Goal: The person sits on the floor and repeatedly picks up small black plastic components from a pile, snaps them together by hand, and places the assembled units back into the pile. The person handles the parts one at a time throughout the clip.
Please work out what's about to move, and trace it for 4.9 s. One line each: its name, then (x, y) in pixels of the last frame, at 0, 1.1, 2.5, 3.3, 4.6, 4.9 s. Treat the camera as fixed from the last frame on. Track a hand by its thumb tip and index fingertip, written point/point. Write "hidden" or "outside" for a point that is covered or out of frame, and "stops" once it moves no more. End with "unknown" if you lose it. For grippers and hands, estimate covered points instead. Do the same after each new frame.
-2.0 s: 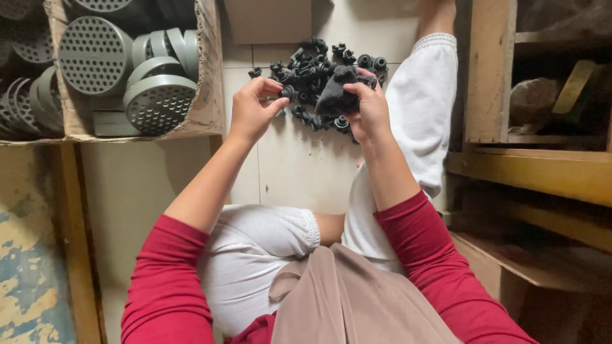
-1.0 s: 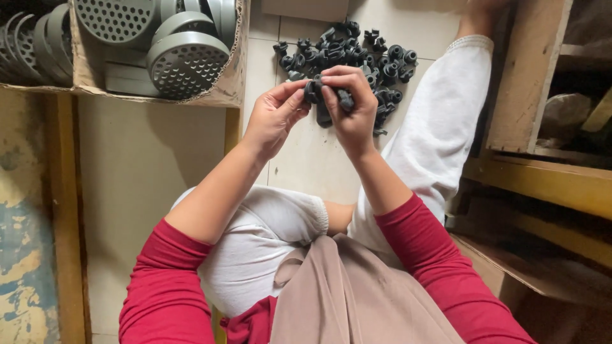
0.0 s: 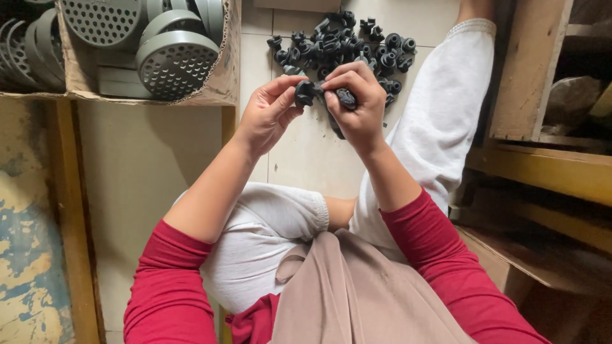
dark grey cloth: (342, 103) (340, 96) (331, 93) (328, 112) (337, 104) (337, 107)
small black plastic fitting: (305, 93) (304, 82) (307, 83) (313, 97) (311, 97) (317, 101)
left hand: (295, 92)/(303, 80) (294, 85)/(294, 78) (313, 96)/(300, 74) (319, 111)/(307, 92) (305, 99)/(302, 87) (310, 103)/(309, 92)
right hand: (327, 89)/(325, 90) (327, 84)/(325, 85) (320, 86)/(310, 76) (330, 94)/(322, 96) (327, 89)/(318, 91) (337, 93)/(324, 95)

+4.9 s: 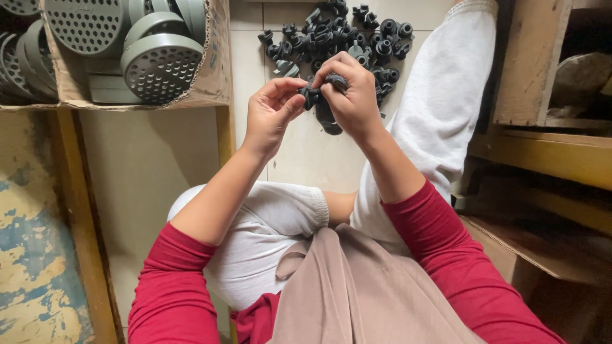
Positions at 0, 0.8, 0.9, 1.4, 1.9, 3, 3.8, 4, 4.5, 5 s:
dark grey cloth: (329, 100) (345, 116) (339, 113) (325, 115) (337, 95) (327, 109) (344, 64) (344, 69) (341, 73) (317, 93)
small black plastic fitting: (309, 96) (302, 88) (307, 90) (299, 88) (294, 89) (289, 70) hidden hidden hidden hidden
small black plastic fitting: (273, 51) (273, 51) (273, 51) (273, 51) (273, 51) (273, 51) (273, 51) (273, 51) (290, 38) (291, 91)
left hand: (302, 98)/(301, 86) (307, 98)/(303, 101) (312, 100)/(309, 101) (303, 98)/(291, 99) (278, 85)/(281, 83) (279, 61)/(287, 59) (285, 23)/(273, 7) (267, 49)/(268, 31) (297, 42)/(295, 31) (306, 102)/(290, 71)
right hand: (328, 86)/(315, 89) (330, 88)/(322, 89) (326, 84)/(320, 84) (313, 90)/(312, 91) (317, 78)/(317, 74) (328, 82)/(320, 80) (360, 53)/(364, 42) (361, 58)/(353, 50) (340, 58)/(348, 42) (311, 90)/(308, 72)

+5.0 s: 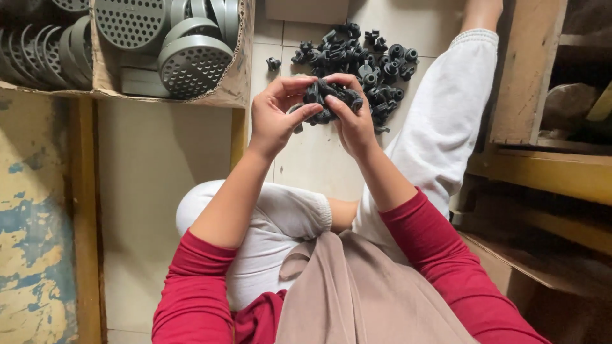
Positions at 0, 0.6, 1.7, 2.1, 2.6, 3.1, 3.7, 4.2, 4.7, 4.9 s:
dark grey cloth: (333, 99) (339, 111) (339, 113) (342, 108) (334, 107) (348, 101) (351, 100) (343, 107) (325, 105) (333, 100)
small black plastic fitting: (310, 95) (312, 95) (309, 92) (315, 92) (308, 93) (297, 88) (316, 94) (316, 90) (314, 82) (318, 87)
left hand: (321, 107)/(310, 77) (315, 98)/(310, 78) (301, 87)/(309, 76) (319, 98)/(316, 83) (299, 83)/(309, 80) (283, 80)/(298, 74) (315, 95)/(315, 83) (317, 98)/(310, 78) (313, 88)/(317, 74) (314, 91)/(321, 71)
right hand: (328, 96)/(326, 80) (321, 99)/(322, 93) (321, 96)/(325, 92) (325, 89)/(328, 89) (316, 95)/(317, 92) (333, 91)/(332, 83) (336, 85)/(333, 85) (333, 91)/(323, 86) (324, 94)/(321, 74) (324, 95)/(329, 81)

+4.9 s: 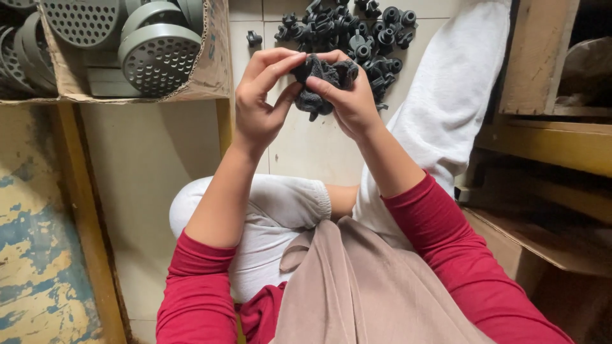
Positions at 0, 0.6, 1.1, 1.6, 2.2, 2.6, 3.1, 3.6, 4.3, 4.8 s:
dark grey cloth: (320, 84) (329, 89) (333, 87) (321, 80) (317, 92) (326, 92) (330, 85) (332, 84) (324, 84) (324, 85)
small black plastic fitting: (300, 73) (298, 68) (302, 74) (296, 66) (292, 67) (294, 73) (295, 75) (297, 71) (303, 89) (297, 80)
left hand: (296, 78)/(301, 55) (294, 78)/(295, 48) (299, 81)/(304, 57) (302, 76)/(295, 51) (303, 73)/(291, 46) (298, 82)/(295, 57) (309, 85)/(291, 65) (307, 83)/(296, 52) (305, 102)/(297, 83) (299, 87)/(292, 73)
right hand: (309, 79)/(315, 62) (308, 76)/(309, 72) (320, 73)/(310, 74) (316, 67)/(320, 59) (313, 77)/(316, 70) (306, 84)/(299, 81) (318, 82)/(306, 77) (320, 77)/(312, 73) (321, 85)/(306, 80) (315, 77)/(303, 72)

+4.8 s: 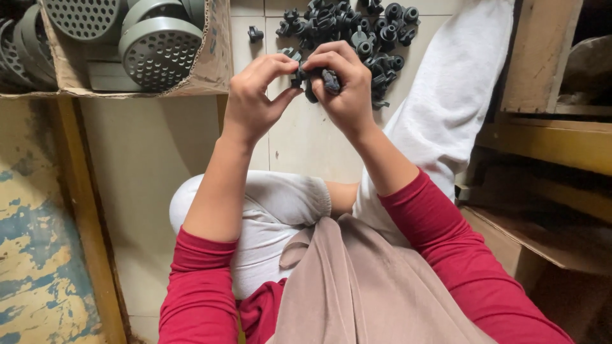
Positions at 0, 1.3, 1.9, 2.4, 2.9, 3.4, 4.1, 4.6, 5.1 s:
dark grey cloth: (326, 82) (379, 32) (346, 62) (317, 84) (326, 88) (332, 110) (334, 68) (332, 84) (334, 81)
small black plastic fitting: (255, 33) hidden (282, 39) (290, 72) (300, 77) (310, 100) (299, 79) (308, 84) (306, 80)
left hand: (301, 84)/(294, 70) outside (289, 56)/(273, 30) (299, 86)/(290, 64) (302, 85)/(295, 67) (315, 107)/(320, 87) (288, 82)/(298, 68) (301, 89)/(304, 75) (298, 88)/(293, 84)
right hand: (317, 74)/(305, 68) (397, 8)/(395, 15) (345, 52)/(355, 25) (299, 109)/(299, 57) (302, 89)/(303, 68) (325, 85)/(321, 88) (328, 77)/(324, 65) (322, 79)/(311, 77) (319, 74)/(311, 71)

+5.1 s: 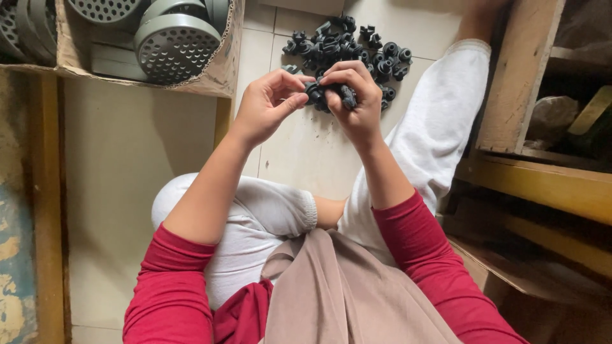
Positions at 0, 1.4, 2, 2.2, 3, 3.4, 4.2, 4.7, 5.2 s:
dark grey cloth: (342, 97) (333, 101) (342, 95) (337, 99) (341, 99) (347, 91) (351, 85) (342, 100) (344, 98)
small black plastic fitting: (314, 93) (309, 80) (309, 80) (310, 85) (312, 87) (315, 83) (303, 81) (311, 86) (315, 102)
left hand: (307, 98)/(302, 94) (308, 87)/(310, 63) (306, 88)/(308, 65) (308, 92)/(309, 68) (314, 95)/(313, 76) (310, 88)/(317, 66) (308, 88)/(312, 66) (320, 100)/(301, 78) (314, 114)/(318, 96)
right hand: (329, 88)/(323, 85) (320, 90)/(325, 87) (329, 86)/(329, 82) (321, 91)/(321, 88) (324, 96)/(322, 92) (333, 92)/(333, 75) (342, 85)/(343, 67) (327, 88)/(326, 83) (327, 90)/(346, 83)

